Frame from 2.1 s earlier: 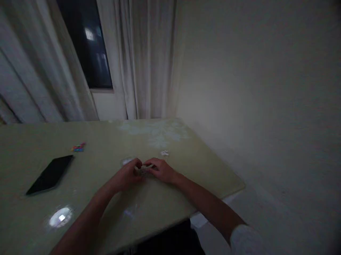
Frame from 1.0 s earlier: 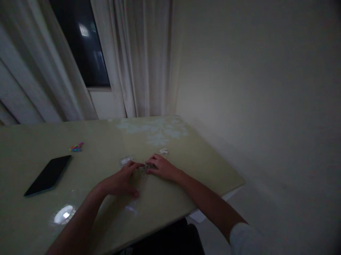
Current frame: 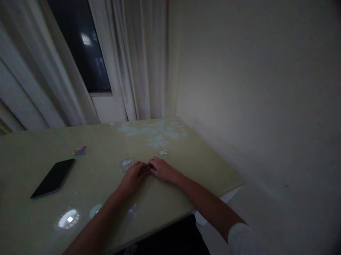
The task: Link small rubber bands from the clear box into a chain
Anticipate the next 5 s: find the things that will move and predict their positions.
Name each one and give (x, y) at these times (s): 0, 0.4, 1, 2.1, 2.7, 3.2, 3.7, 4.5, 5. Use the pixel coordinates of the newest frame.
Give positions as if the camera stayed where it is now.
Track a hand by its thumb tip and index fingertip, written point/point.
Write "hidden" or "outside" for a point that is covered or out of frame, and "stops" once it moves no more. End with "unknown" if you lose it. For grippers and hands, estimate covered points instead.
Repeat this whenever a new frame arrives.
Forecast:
left hand: (149, 170)/(149, 169) (148, 166)/(147, 168) (146, 164)/(146, 166) (146, 180)/(147, 166) (148, 175)/(150, 166) (139, 179)/(142, 170) (137, 183)/(140, 170) (144, 191)/(144, 175) (146, 172)/(144, 171)
right hand: (149, 171)/(148, 169) (147, 168)/(147, 168) (149, 164)/(145, 164) (144, 146)/(145, 143) (141, 141)/(142, 138) (146, 164)/(146, 164) (148, 181)/(143, 166) (146, 177)/(144, 172) (150, 176)/(146, 169)

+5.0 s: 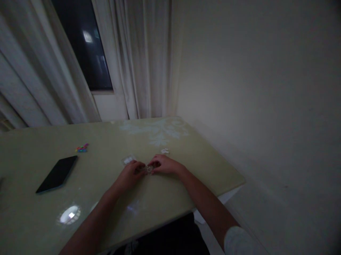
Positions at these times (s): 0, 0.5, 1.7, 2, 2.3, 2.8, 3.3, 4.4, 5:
left hand: (148, 170)/(146, 169) (147, 165)/(145, 166) (148, 173)/(148, 168) (145, 189)/(148, 166) (143, 190)/(147, 167) (147, 176)/(146, 168) (148, 167)/(145, 168) (144, 164)/(145, 162) (153, 180)/(150, 159)
right hand: (151, 174)/(148, 168) (149, 167)/(146, 166) (151, 167)/(150, 161) (151, 174)/(149, 167) (150, 184)/(147, 167) (147, 177)/(145, 168) (147, 168)/(145, 169) (147, 164)/(144, 162) (150, 159)/(148, 158)

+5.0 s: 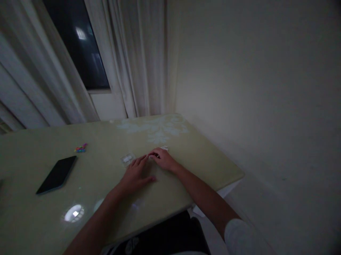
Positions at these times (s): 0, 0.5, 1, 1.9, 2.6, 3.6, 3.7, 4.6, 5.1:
left hand: (154, 177)/(150, 157) (142, 178)/(144, 163) (138, 188)/(141, 164) (148, 170)/(143, 162) (147, 162)/(144, 163) (137, 160)/(141, 158) (137, 162)/(139, 159) (147, 162)/(145, 160) (144, 159)/(143, 159)
right hand: (150, 157)/(147, 156) (152, 179)/(147, 163) (147, 176)/(144, 161) (147, 172)/(145, 162) (146, 162)/(145, 163) (146, 172)/(145, 159) (144, 172)/(144, 158) (146, 162)/(143, 163) (146, 159)/(144, 159)

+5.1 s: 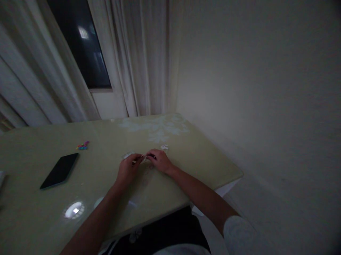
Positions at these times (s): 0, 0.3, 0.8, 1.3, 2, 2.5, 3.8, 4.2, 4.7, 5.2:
left hand: (145, 156)/(143, 157) (144, 157)/(143, 157) (144, 157)/(143, 157) (143, 161)/(147, 157) (146, 172)/(145, 159) (147, 164)/(146, 160) (144, 158)/(142, 158) (144, 159)/(144, 157) (150, 166)/(148, 157) (145, 171)/(144, 158)
right hand: (146, 157)/(145, 157) (148, 155)/(145, 155) (149, 156)/(144, 155) (148, 158)/(142, 156) (145, 166)/(143, 154) (145, 165)/(144, 161) (146, 157)/(144, 156) (147, 155)/(146, 156) (147, 155)/(146, 155) (151, 154)/(147, 153)

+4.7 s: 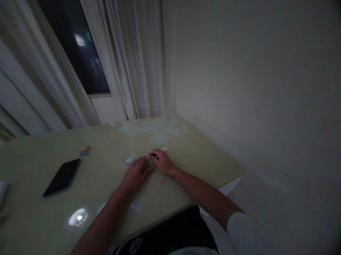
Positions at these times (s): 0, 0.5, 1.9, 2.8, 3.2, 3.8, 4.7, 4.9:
left hand: (152, 168)/(149, 160) (147, 173)/(146, 160) (145, 171)/(145, 163) (148, 164)/(146, 163) (148, 162)/(146, 160) stops
right hand: (149, 157)/(147, 157) (153, 156)/(148, 156) (149, 170)/(148, 159) (147, 164)/(147, 165) (147, 162)/(146, 162) (149, 157)/(148, 157) stops

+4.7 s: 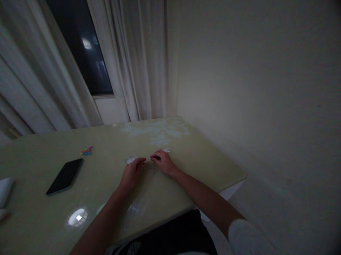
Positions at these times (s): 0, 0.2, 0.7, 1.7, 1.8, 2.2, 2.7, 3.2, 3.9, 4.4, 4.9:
left hand: (146, 161)/(145, 160) (146, 162)/(145, 160) (152, 171)/(150, 160) (149, 171)/(148, 162) (149, 174)/(148, 162) (152, 168)/(151, 164) (150, 166)/(148, 164) (149, 165)/(147, 165) (148, 162)/(146, 163) (145, 161)/(144, 160) (146, 163)/(145, 162)
right hand: (151, 158)/(149, 158) (152, 158)/(148, 158) (152, 160)/(148, 160) (153, 172)/(152, 160) (154, 174)/(151, 161) (151, 169)/(148, 167) (150, 167)/(147, 167) (150, 166)/(148, 168) (148, 162)/(146, 162) (150, 158)/(147, 158) (152, 157)/(148, 157)

